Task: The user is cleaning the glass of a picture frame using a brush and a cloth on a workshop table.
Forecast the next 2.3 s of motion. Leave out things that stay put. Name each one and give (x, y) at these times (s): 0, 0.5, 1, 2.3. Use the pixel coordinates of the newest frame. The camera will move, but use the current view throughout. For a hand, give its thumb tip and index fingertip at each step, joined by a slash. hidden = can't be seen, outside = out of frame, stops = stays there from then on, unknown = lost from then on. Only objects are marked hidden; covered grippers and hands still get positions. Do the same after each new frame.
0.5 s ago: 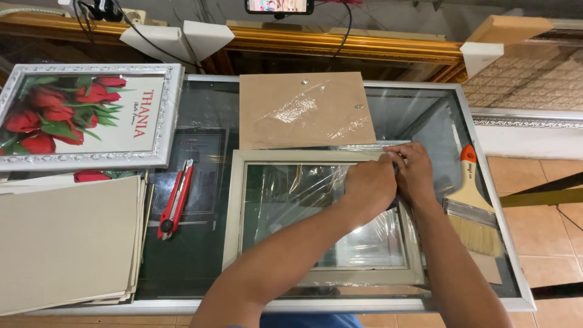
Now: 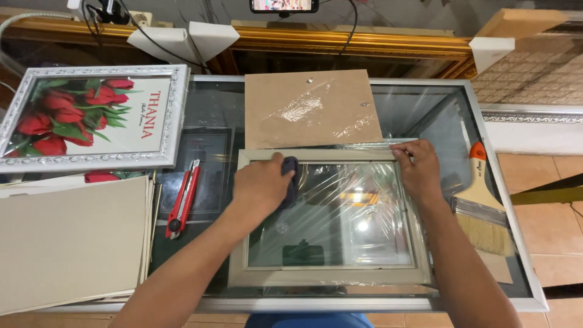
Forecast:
dark cleaning cloth: (290, 179) (362, 183) (356, 179) (360, 248)
left hand: (291, 173)/(277, 165) (358, 177)/(347, 170) (353, 173)/(343, 166) (360, 244)/(355, 227)

